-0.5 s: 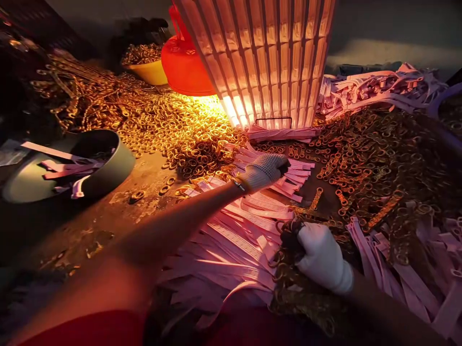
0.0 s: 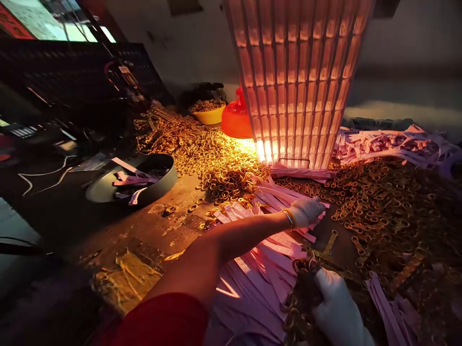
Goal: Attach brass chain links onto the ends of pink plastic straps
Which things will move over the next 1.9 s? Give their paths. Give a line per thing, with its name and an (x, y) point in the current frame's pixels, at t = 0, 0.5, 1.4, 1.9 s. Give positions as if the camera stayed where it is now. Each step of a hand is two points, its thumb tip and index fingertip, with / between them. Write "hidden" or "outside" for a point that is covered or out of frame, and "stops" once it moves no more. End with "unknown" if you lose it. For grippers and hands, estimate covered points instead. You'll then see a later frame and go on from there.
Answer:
left hand: (317, 215)/(318, 215) (271, 232)/(268, 244) (249, 288)/(248, 290) (261, 286)/(259, 294)

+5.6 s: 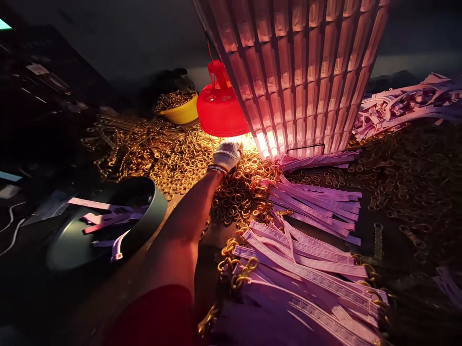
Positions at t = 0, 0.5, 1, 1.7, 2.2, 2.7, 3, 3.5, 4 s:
handful of brass rings: (238, 150) (196, 189) (324, 269) (358, 313) (355, 323) hidden hidden hidden hidden
left hand: (241, 147)/(240, 148) (189, 174)/(190, 176) (322, 239)/(330, 236) (376, 272)/(370, 278) (380, 296)/(366, 306) (398, 319)/(384, 317) (381, 272)/(375, 272) (328, 218)/(327, 216) (349, 246)/(345, 254)

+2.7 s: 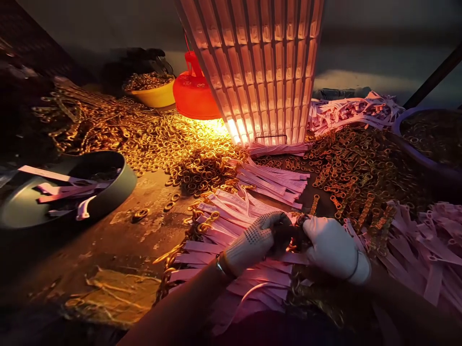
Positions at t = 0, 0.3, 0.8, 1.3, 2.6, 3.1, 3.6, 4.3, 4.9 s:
left hand: (294, 232)/(289, 234) (293, 210)/(293, 214) (280, 192)/(281, 191) (278, 197)/(277, 204) (277, 220)/(275, 230) unknown
right hand: (306, 237)/(305, 235) (313, 228)/(310, 231) (305, 231)/(297, 227) (299, 218)/(289, 214) (289, 226)/(287, 224) (327, 230)/(329, 228) (375, 194)/(374, 197) unknown

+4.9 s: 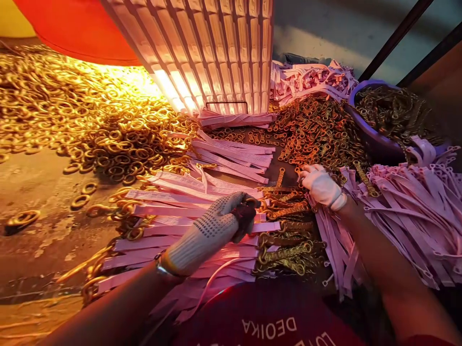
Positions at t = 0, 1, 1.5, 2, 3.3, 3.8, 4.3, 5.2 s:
handful of brass rings: hidden hidden hidden hidden hidden hidden (176, 209) (222, 224)
pink plastic strap: hidden hidden hidden hidden hidden (217, 194) (231, 199) hidden
left hand: (252, 209)/(249, 221) (251, 211)/(250, 218) (269, 182)/(263, 191) (261, 179)/(264, 180) (236, 198)/(232, 214) unknown
right hand: (311, 181)/(305, 180) (265, 218)/(259, 208) (278, 192)/(279, 199) (284, 185)/(281, 186) (261, 206)/(257, 207) (250, 205)/(258, 201) (322, 212)/(315, 209) (247, 205)/(248, 191)

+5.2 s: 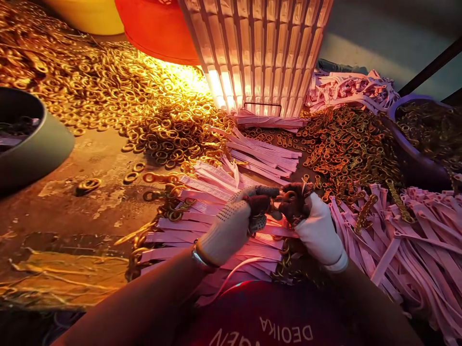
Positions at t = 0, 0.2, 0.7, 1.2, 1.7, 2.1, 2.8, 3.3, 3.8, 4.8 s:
left hand: (273, 204)/(280, 193) (275, 205)/(274, 206) (284, 209)/(273, 223) (290, 212)/(275, 219) (286, 181)/(284, 179) (272, 178)/(268, 186) (263, 191)/(258, 197) (263, 195)/(254, 203) (261, 197)/(254, 205) (248, 193)/(247, 184)
right hand: (281, 207)/(283, 194) (282, 202)/(285, 191) (286, 215)/(271, 203) (291, 225)/(294, 224) (311, 199)/(305, 196) (299, 206)/(287, 200) (277, 201)/(272, 199) (275, 201)/(274, 202) (275, 198)/(273, 202) (285, 201)/(283, 199)

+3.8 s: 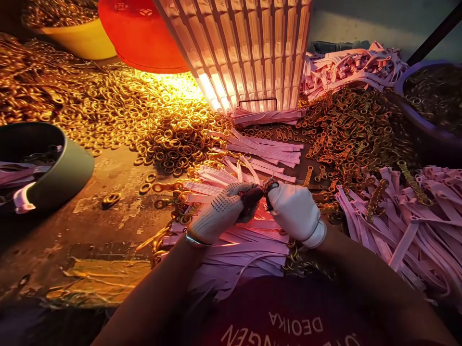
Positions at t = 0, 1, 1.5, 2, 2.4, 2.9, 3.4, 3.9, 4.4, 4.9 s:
handful of brass rings: hidden hidden (207, 198) (222, 209) (246, 225) hidden hidden hidden (266, 289) (284, 286)
brass chain link: (415, 185) (415, 185) hidden hidden hidden hidden hidden hidden (311, 247) (319, 239)
left hand: (262, 193)/(256, 202) (247, 191)/(247, 182) (216, 179)/(219, 169) (224, 184)/(238, 178) (260, 203)/(265, 193) (279, 206)/(277, 205) (289, 217)/(289, 202) (298, 241)/(296, 225) (305, 267)/(311, 243) (313, 253)/(313, 234)
right hand: (277, 193)/(276, 197) (287, 195)/(286, 193) (390, 163)/(390, 169) (402, 168)/(406, 165) (405, 173)/(411, 171) (325, 200)/(321, 184) (320, 223)/(313, 204) unknown

